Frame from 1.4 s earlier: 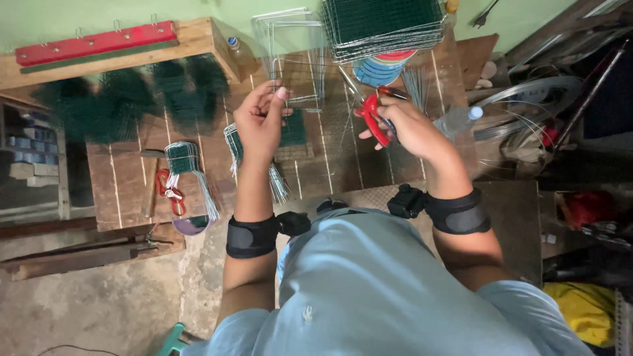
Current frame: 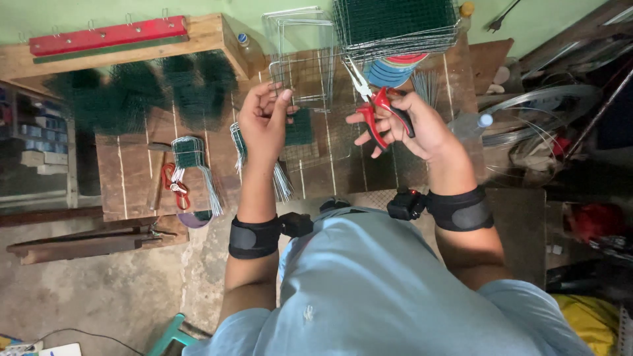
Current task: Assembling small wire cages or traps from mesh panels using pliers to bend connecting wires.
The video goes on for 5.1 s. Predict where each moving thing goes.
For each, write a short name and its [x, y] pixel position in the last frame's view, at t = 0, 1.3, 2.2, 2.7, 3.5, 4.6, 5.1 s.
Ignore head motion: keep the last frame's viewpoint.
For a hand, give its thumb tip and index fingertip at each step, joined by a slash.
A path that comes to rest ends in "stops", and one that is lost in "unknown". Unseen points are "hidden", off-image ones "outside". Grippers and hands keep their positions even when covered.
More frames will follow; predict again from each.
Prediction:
wire-framed mesh panel: [315, 107] [323, 103] [325, 106] [325, 84] [315, 84] [320, 112] [319, 116]
left hand: [287, 95]/[280, 86] [295, 95]/[286, 86] [297, 97]/[287, 86] [301, 104]/[295, 105] [286, 86]/[275, 70] [299, 98]/[292, 85] [299, 99]/[292, 86]
right hand: [396, 98]/[360, 102] [394, 94]/[362, 109] [402, 88]/[375, 107] [399, 82]/[375, 107] [395, 97]/[369, 96] [391, 97]/[371, 102] [390, 99]/[371, 101]

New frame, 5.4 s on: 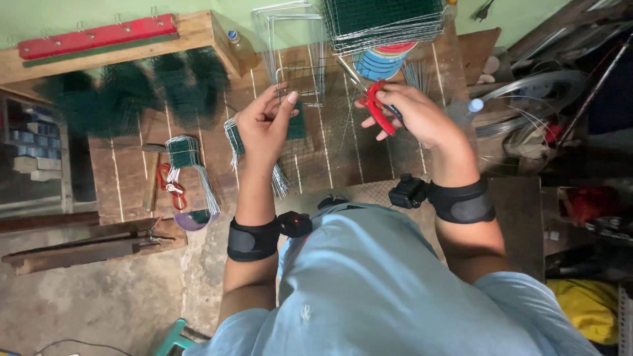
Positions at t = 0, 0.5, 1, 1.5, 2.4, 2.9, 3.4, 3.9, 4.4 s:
red-handled needle-nose pliers: [370, 93] [369, 96] [372, 99] [373, 96] [366, 96] [371, 94] [376, 93] [392, 91] [392, 90]
wire-framed mesh panel: [313, 114] [314, 115] [321, 118] [314, 110] [310, 109] [317, 103] [316, 88] [328, 75] [336, 82]
left hand: [292, 97]/[286, 85] [293, 96]/[286, 82] [301, 98]/[291, 84] [284, 95]/[274, 83] [285, 100]/[274, 89] [299, 100]/[288, 86] [293, 99]/[284, 94] [316, 111]/[296, 90] [266, 91]/[296, 97]
right hand: [382, 93]/[364, 96] [381, 90]/[364, 102] [383, 92]/[364, 114] [393, 90]/[361, 104] [386, 86]/[356, 101] [391, 78]/[364, 104] [395, 76]/[371, 104] [413, 71]/[385, 95] [419, 73]/[383, 96]

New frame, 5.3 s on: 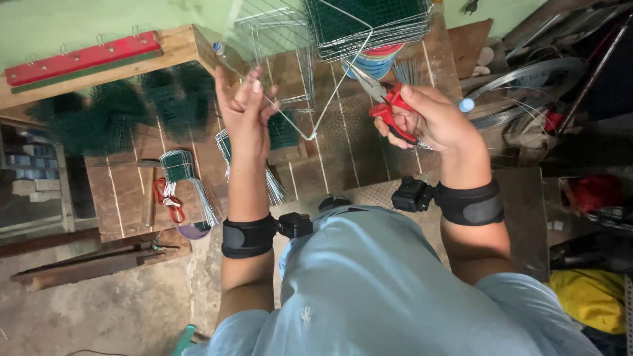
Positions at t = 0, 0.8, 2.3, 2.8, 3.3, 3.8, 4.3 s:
red-handled needle-nose pliers: [387, 100] [383, 83] [377, 126] [380, 101] [373, 103] [364, 124] [364, 134]
wire-framed mesh panel: [295, 54] [266, 48] [296, 85] [260, 52] [266, 51] [286, 59] [287, 67]
left hand: [257, 87]/[220, 66] [246, 90]/[226, 72] [251, 98]/[249, 80] [235, 95]/[214, 81] [238, 92]/[227, 80] [245, 90]/[235, 78] [247, 94]/[240, 82]
right hand: [408, 87]/[382, 113] [398, 91]/[373, 81] [369, 152]/[356, 134] [367, 123]/[376, 121] [369, 115]/[360, 114] [366, 142]/[355, 143] [370, 160]/[356, 147]

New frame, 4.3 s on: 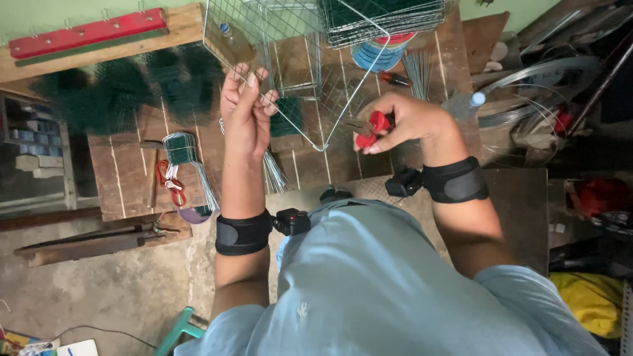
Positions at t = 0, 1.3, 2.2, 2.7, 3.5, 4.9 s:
red-handled needle-nose pliers: [371, 128] [361, 144] [365, 102] [363, 103] [361, 93] [367, 94]
wire-framed mesh panel: [295, 54] [331, 68] [250, 38] [256, 41] [276, 42] [265, 32]
left hand: [252, 81]/[245, 68] [276, 91]/[276, 80] [240, 79]/[220, 69] [236, 77]/[221, 69] [239, 78]/[230, 67] [239, 74]/[224, 61]
right hand: [375, 155]/[362, 141] [367, 174]/[358, 157] [360, 126]/[363, 124] [359, 120]/[362, 116] [349, 103]/[369, 102] [357, 106]/[368, 106]

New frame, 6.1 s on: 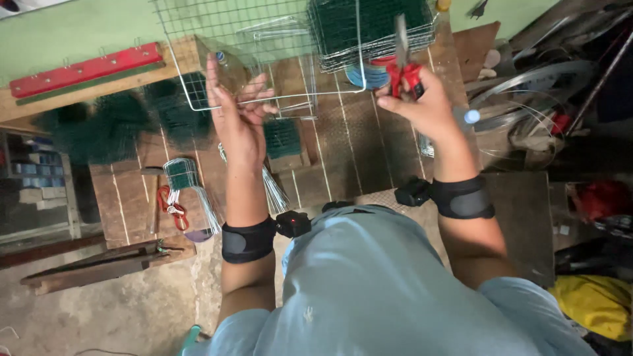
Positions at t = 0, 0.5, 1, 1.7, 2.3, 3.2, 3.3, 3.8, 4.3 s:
red-handled needle-nose pliers: [404, 69] [435, 45] [433, 48] [427, 64] [421, 54] [404, 50] [400, 52] [396, 56] [441, 46]
wire-framed mesh panel: [262, 40] [292, 39] [306, 41] [308, 43] [293, 21] [280, 9] [276, 19] [273, 23] [311, 35]
left hand: [214, 89]/[210, 59] [258, 106]/[261, 66] [285, 112]/[283, 110] [301, 107]/[265, 86] [300, 89]/[270, 80] [326, 83]/[287, 52] [326, 83]/[280, 54] [320, 88]/[289, 62] [231, 86]/[238, 73]
right hand: [383, 101]/[390, 76] [397, 72]/[411, 44] [395, 72]/[409, 57] [391, 83]/[415, 77] [382, 75]/[402, 54] [365, 74]/[386, 45] [360, 79]/[379, 51] [359, 80]/[375, 58] [402, 71]/[419, 54]

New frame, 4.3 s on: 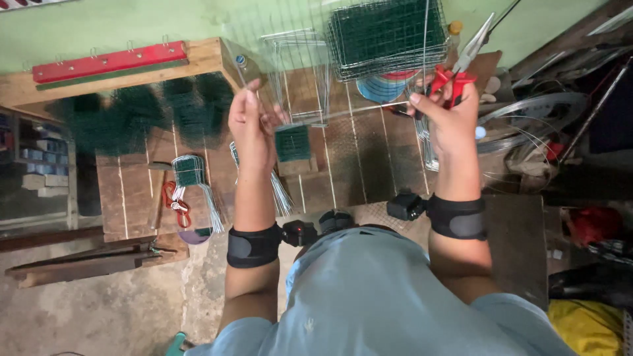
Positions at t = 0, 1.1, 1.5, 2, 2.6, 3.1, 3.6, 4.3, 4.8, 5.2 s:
red-handled needle-nose pliers: [454, 76] [419, 84] [407, 92] [399, 88] [396, 86] [391, 86] [390, 88] [388, 96] stops
wire-framed mesh panel: [331, 54] [301, 68] [316, 72] [330, 79] [329, 80] [333, 81] [333, 83] [328, 79] [321, 76] [316, 75]
left hand: [249, 96]/[257, 83] [232, 113]/[226, 96] [243, 116]/[245, 89] [256, 119]/[259, 96] [255, 118]/[259, 99] [258, 118]/[264, 101] [261, 119]/[266, 102] [258, 119]/[261, 102] [257, 122]/[257, 105] [256, 122]/[255, 106]
right hand: [415, 95]/[432, 81] [406, 83]/[420, 89] [391, 85]/[417, 79] [385, 82]/[395, 64] [377, 76]/[387, 65] [373, 74]/[384, 70] [367, 77]/[387, 73] [355, 92]/[382, 79] [356, 96]/[383, 76] [359, 100]/[380, 81]

